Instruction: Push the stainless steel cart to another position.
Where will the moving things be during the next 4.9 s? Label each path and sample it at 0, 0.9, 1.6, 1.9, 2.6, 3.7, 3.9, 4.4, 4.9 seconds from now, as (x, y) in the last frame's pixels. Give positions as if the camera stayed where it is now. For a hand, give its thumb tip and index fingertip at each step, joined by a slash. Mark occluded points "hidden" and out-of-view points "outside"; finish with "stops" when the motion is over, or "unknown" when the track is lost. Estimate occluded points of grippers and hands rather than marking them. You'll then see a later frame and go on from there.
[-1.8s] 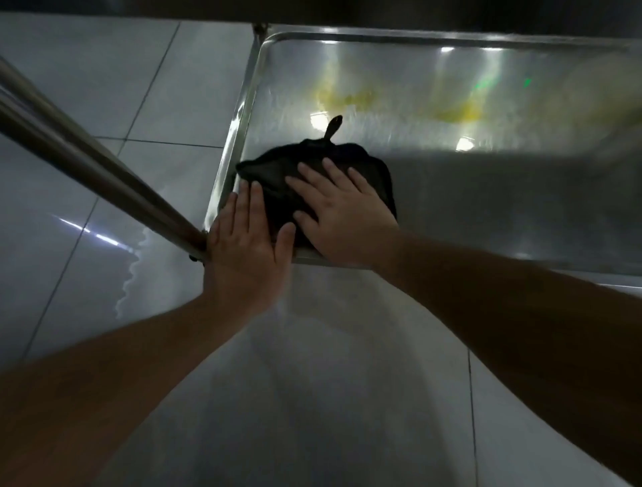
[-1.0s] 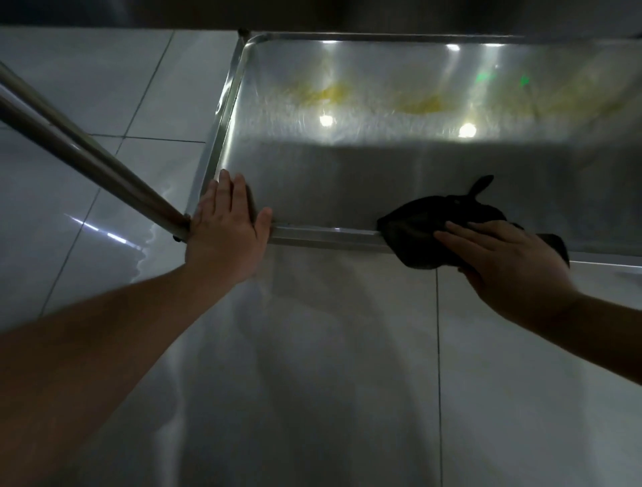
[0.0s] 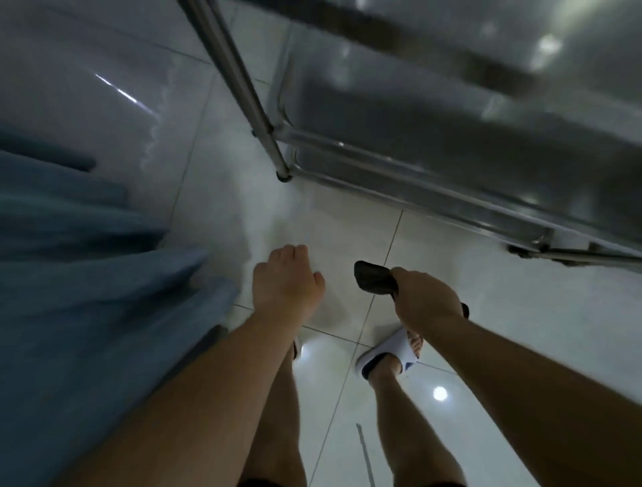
dark cleaning rag: (386, 281) hidden hidden hidden hidden hidden hidden hidden outside

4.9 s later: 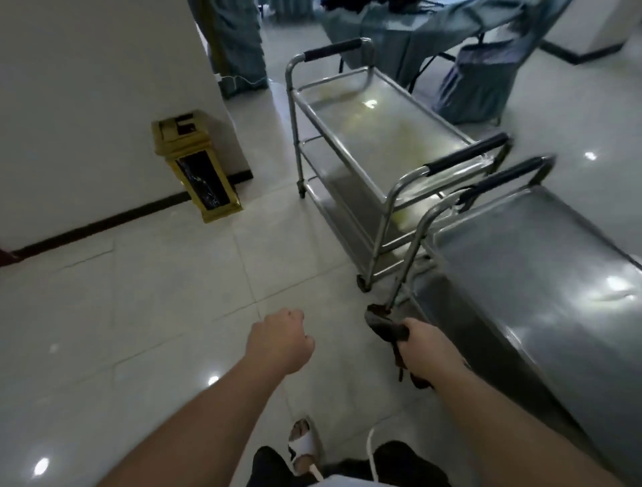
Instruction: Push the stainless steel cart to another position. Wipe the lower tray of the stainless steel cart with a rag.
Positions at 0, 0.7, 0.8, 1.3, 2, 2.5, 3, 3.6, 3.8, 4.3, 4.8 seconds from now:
dark cleaning rag: (393, 330) (437, 340) (433, 342) (417, 330) (420, 335) (423, 320) (404, 303) (467, 373) (457, 338) (449, 340) (434, 299)
left hand: (308, 334)/(298, 317) (372, 305)/(369, 298) (370, 302)/(370, 298) (380, 304)/(382, 298) (395, 321)/(398, 315) (398, 320)/(398, 318) (400, 299)/(401, 294) stops
right hand: (399, 337)/(393, 335) (445, 356)/(440, 348) (436, 358)/(435, 351) (420, 338)/(419, 338) (423, 339)/(420, 339) (423, 323)/(424, 320) (402, 304)/(408, 295) (461, 364)/(476, 368) (449, 329)/(463, 331) (441, 332)/(454, 328) (425, 294)/(436, 289)

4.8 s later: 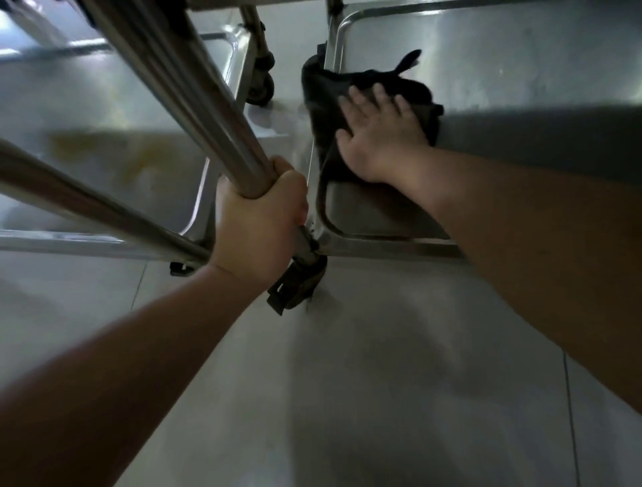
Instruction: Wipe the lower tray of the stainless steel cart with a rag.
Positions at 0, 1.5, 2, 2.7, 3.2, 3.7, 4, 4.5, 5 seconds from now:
dark cleaning rag: (369, 115) outside outside outside outside outside outside outside outside
left hand: (297, 187)/(303, 199) (537, 213)/(518, 215) (623, 191)/(593, 156) (608, 205)/(561, 164) (618, 204)/(558, 162) (615, 207)/(560, 166) (615, 207)/(556, 165) (598, 206)/(554, 165) (602, 203)/(557, 161)
right hand: (340, 127)/(345, 95) (597, 241)/(575, 184) outside outside outside outside outside outside outside

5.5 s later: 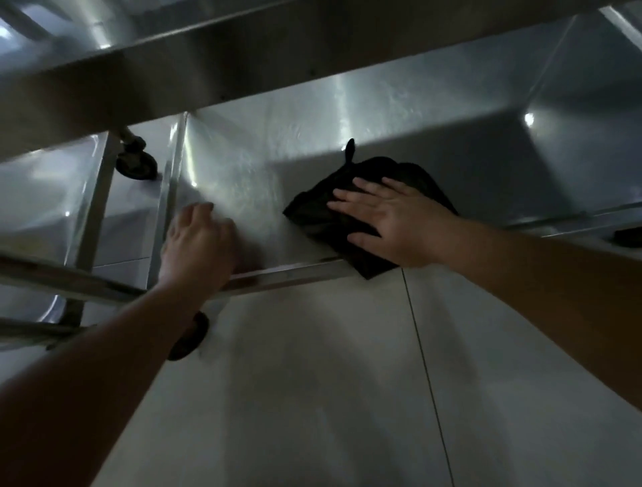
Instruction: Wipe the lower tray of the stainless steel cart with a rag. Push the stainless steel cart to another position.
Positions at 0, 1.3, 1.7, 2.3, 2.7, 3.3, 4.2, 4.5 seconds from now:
dark cleaning rag: (369, 209) (446, 139) (331, 227) outside (396, 239) (310, 296) hidden hidden
left hand: (231, 231)/(218, 215) (192, 237)/(158, 224) (195, 234)/(160, 221) (200, 235)/(165, 223) (250, 238)/(231, 213) (257, 311)/(246, 282) unknown
right hand: (346, 233)/(330, 196) (410, 146)/(423, 119) (302, 257)/(297, 215) (631, 157)/outside (368, 275)/(372, 231) (337, 299)/(321, 294) unknown

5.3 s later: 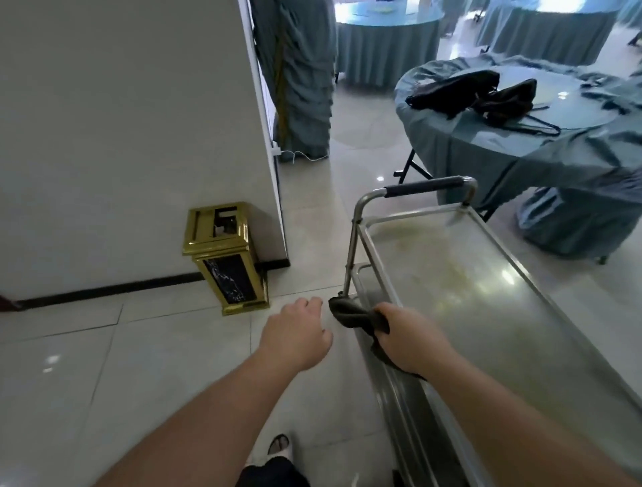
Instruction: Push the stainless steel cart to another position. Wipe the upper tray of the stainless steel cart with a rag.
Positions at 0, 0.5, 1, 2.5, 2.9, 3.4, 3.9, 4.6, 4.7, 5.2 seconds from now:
dark cleaning rag: (367, 319) (345, 237) (390, 215) (378, 230) (445, 223) (452, 227) (430, 248) (429, 258) (409, 270) (488, 266)
left hand: (329, 326)/(320, 302) (299, 238)/(297, 228) (350, 202)/(349, 199) (446, 190)/(459, 182) (449, 188)/(460, 182) (449, 190)/(459, 183) stops
right hand: (375, 329)/(374, 322) (349, 242)/(347, 239) (392, 218)/(392, 218) (364, 219)/(374, 221) (421, 210)/(443, 211) (436, 214)/(451, 215) (417, 239)/(433, 238) (416, 249)/(435, 250) (395, 262)/(415, 263) (477, 254)/(497, 258)

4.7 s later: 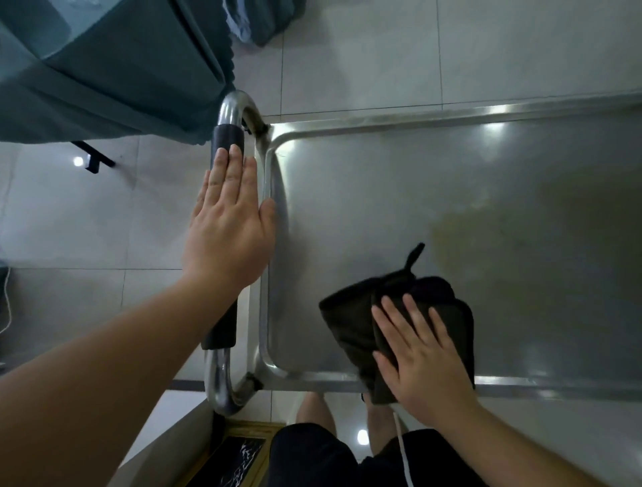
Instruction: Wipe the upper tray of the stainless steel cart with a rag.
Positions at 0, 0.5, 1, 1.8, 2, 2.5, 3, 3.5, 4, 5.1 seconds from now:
dark cleaning rag: (403, 329) (418, 176) (452, 267) (486, 140) (513, 212) (533, 253) (539, 177) (454, 339) (320, 333) (463, 200)
right hand: (379, 350)/(383, 305) (392, 183)/(399, 149) (421, 281)/(430, 239) (461, 144)/(472, 108) (484, 222)/(491, 185) (506, 268)/(508, 226) (509, 180)/(525, 146) (419, 353)/(445, 317) (308, 354)/(303, 312) (440, 212)/(448, 177)

